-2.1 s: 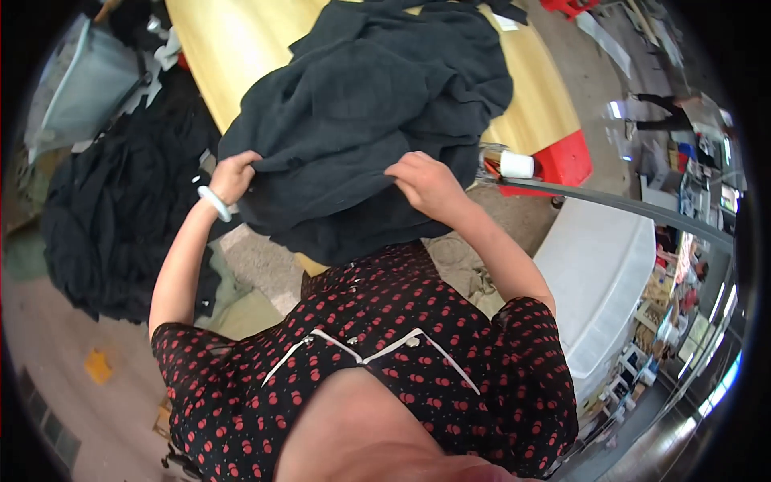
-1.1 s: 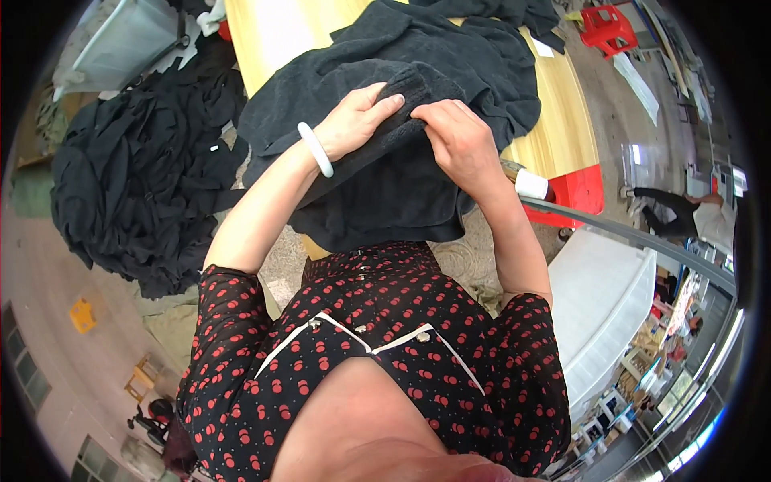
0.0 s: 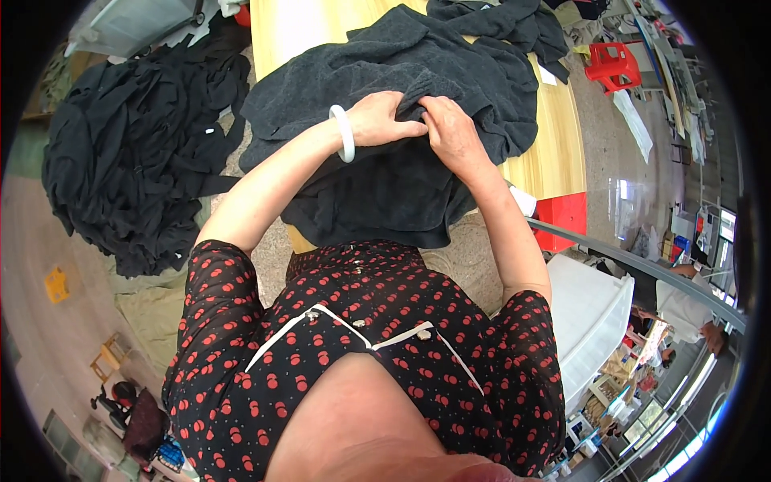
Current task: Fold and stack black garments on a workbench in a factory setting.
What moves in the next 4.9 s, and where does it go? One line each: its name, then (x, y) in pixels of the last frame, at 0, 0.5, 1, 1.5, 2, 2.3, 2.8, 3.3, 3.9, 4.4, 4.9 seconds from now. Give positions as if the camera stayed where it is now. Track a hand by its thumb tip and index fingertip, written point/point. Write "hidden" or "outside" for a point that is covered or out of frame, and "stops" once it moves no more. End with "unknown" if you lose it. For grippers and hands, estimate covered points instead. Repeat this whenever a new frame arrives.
black buttoned cardigan: (367, 120) (363, 119) (370, 132) (361, 133) (339, 129) (347, 123) (377, 134) (377, 144) stops
left hand: (412, 122)/(401, 113) (410, 111)/(400, 107) (408, 117)/(403, 125) (365, 107)/(344, 94) (308, 192)/(315, 190) (296, 133)/(296, 92) (346, 131)/(355, 114) (357, 112)/(348, 102) (400, 113)/(394, 94) (397, 99)/(396, 92) (400, 101)/(397, 101)
right hand: (428, 116)/(422, 104) (434, 109)/(431, 100) (417, 124)/(412, 118) (424, 98)/(423, 93) (478, 78)/(467, 60) (505, 91)/(492, 64) (568, 142)/(550, 93) (446, 108)/(443, 91) (416, 132)/(414, 125) (414, 118)/(408, 112) (415, 120)/(415, 112)

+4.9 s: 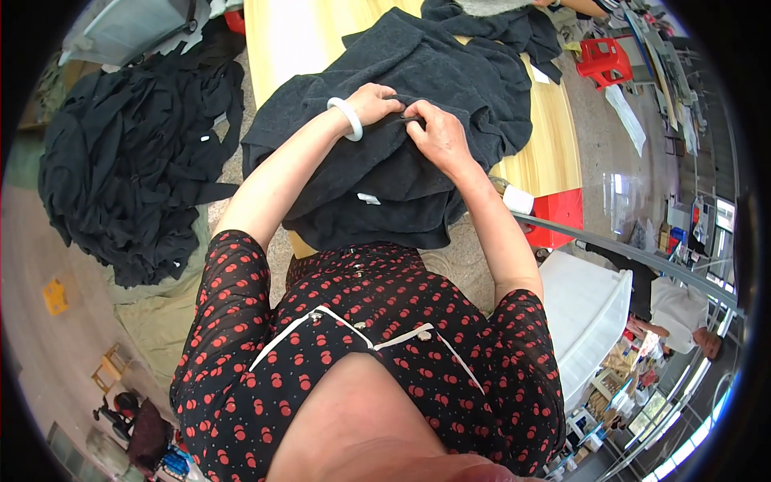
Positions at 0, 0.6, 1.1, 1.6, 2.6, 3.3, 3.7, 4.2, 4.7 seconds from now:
black buttoned cardigan: (371, 145) (377, 161) (381, 161) (377, 146) (353, 151) (354, 152) (359, 154) (359, 161) (353, 152)
left hand: (397, 104)/(394, 104) (393, 126)/(378, 119) (377, 131)/(377, 126) (386, 118)/(386, 120) (366, 124)/(370, 125) (370, 123)/(369, 120) (365, 131)/(352, 126) (358, 135)/(361, 129) (324, 128)/(319, 116)
right hand: (414, 122)/(413, 115) (404, 127)/(409, 126) (402, 138)/(402, 135) (423, 116)/(425, 107) (376, 154)/(374, 149) (382, 133)/(384, 124) (379, 133)/(383, 131) (384, 137)/(381, 133) (402, 113)/(399, 105)

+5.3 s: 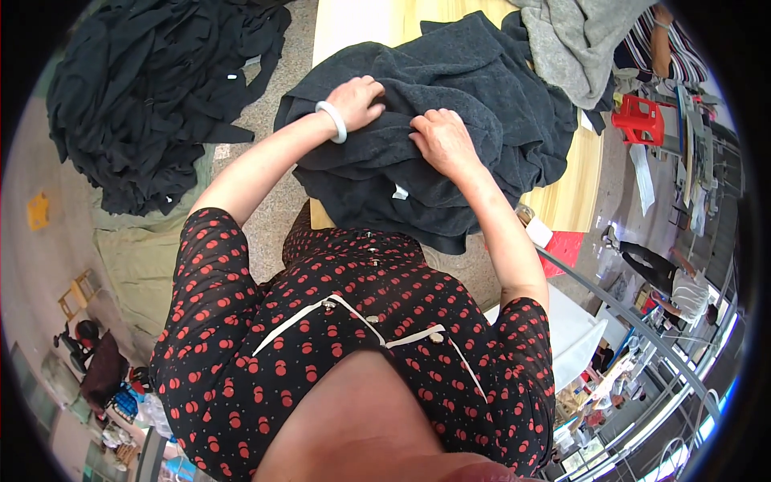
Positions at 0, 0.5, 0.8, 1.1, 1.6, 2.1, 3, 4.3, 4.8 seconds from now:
black buttoned cardigan: (392, 139) (399, 127) (392, 136) (383, 147) (387, 146) (369, 140) (373, 141) (206, 13) (103, 52)
black buttoned cardigan: hidden hidden hidden hidden hidden hidden hidden (395, 192) (391, 154)
left hand: (383, 105)/(382, 88) (400, 86)/(400, 89) (393, 92)/(392, 95) (375, 137)/(376, 111) (390, 126)/(389, 120) (390, 117)/(384, 117) (381, 124)/(380, 118) unknown
right hand: (416, 137)/(417, 127) (408, 145)/(407, 140) (408, 156)/(409, 150) (413, 152)/(409, 150) (393, 146)/(391, 140) (395, 130)/(396, 130) (398, 133)/(398, 135) (350, 138)/(371, 114) (442, 150)/(453, 142)

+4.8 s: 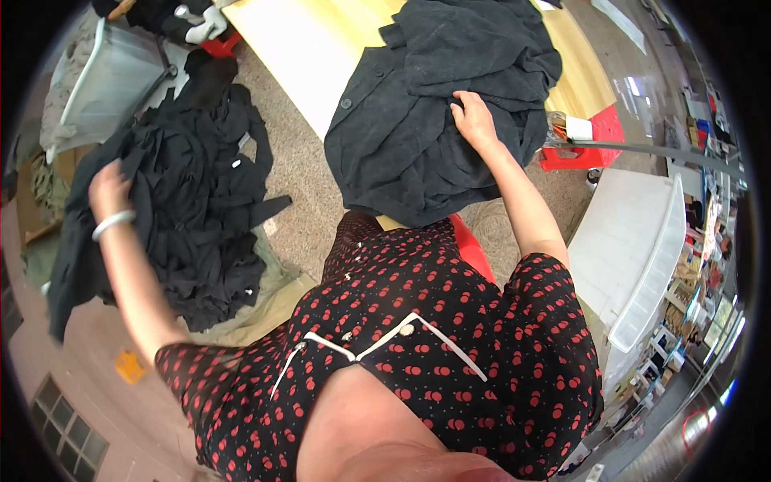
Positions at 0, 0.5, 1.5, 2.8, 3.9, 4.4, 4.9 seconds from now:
black buttoned cardigan: (108, 217) (123, 231) (123, 231) hidden hidden hidden hidden
black buttoned cardigan: (416, 139) (409, 149) (392, 130) (381, 116) (419, 27) (422, 8) (382, 106)
left hand: (122, 178)/(121, 170) (354, 179)/(337, 193) (334, 156)/(357, 152) (363, 189)/(358, 184) unknown
right hand: (453, 107)/(457, 95) (449, 199)/(444, 186) (383, 153)/(380, 138) (344, 25)/(340, 20) (663, 103)/(654, 93) (583, 89)/(576, 84) (510, 74)/(511, 64)

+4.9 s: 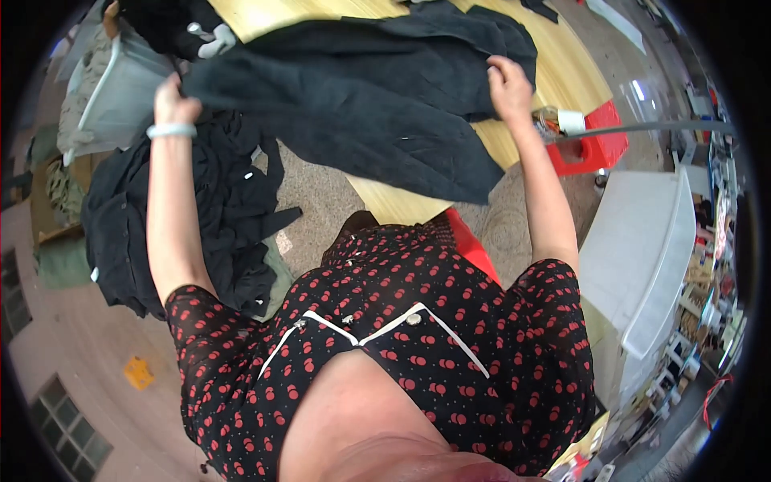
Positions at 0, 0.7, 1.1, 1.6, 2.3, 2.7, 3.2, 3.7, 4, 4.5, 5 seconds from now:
black buttoned cardigan: (367, 102) (387, 127) (413, 111) (403, 100) (385, 107) (374, 104) (370, 106) (358, 103) (366, 102) (378, 109) (412, 102)
left hand: (172, 74)/(183, 65) (373, 56)/(365, 51) (471, 49)/(452, 46) (475, 59)/(456, 57) (458, 62)/(450, 69) (460, 85)/(448, 76) (442, 81)/(444, 75) (437, 97)/(434, 82) (402, 122)/(399, 108) (365, 128)/(351, 121) (352, 99)/(365, 116)
right hand: (494, 70)/(494, 60) (475, 191)/(474, 183) (464, 147)/(462, 134) (490, 124)/(485, 114) (473, 78)/(475, 60) (473, 86)/(472, 73) (468, 91)/(464, 80) (466, 89)/(458, 81) (477, 93)/(467, 77) (527, 74)/(513, 60) (573, 78)/(567, 69)

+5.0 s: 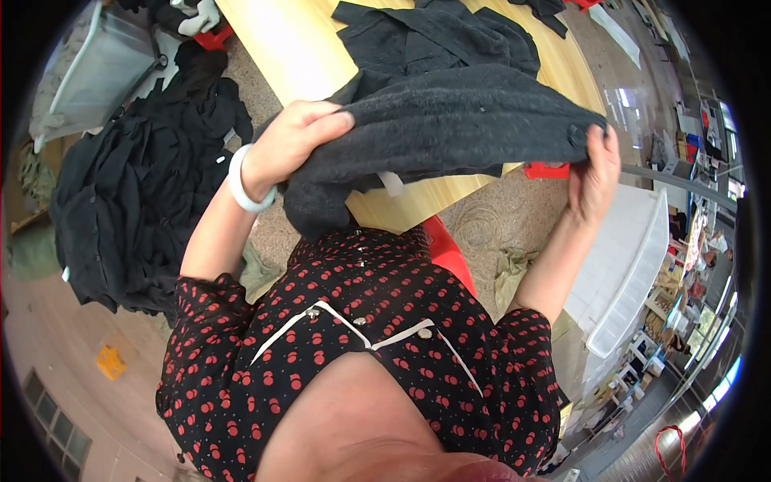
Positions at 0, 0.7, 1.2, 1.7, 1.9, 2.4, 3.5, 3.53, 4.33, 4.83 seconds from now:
black buttoned cardigan: (422, 127) (382, 146) (383, 149) (383, 151) (382, 153) (378, 163) (370, 147) (370, 146) (369, 153) (372, 153)
left hand: (357, 117)/(367, 135) (419, 119)/(405, 100) (416, 122)/(411, 114) (420, 122)/(407, 117) (419, 127)/(408, 118) (412, 122)/(407, 118) (374, 118)/(375, 127) (373, 117)/(374, 126) (393, 128)/(387, 123) (383, 125)/(379, 129)
right hand: (590, 127)/(584, 114) (419, 136)/(424, 127) (428, 131)/(426, 126) (429, 128)/(432, 118) (430, 127)/(432, 124) (432, 126)/(430, 124) (397, 129)/(396, 112) (395, 132)/(394, 114) (402, 143)/(401, 139) (395, 136)/(396, 131)

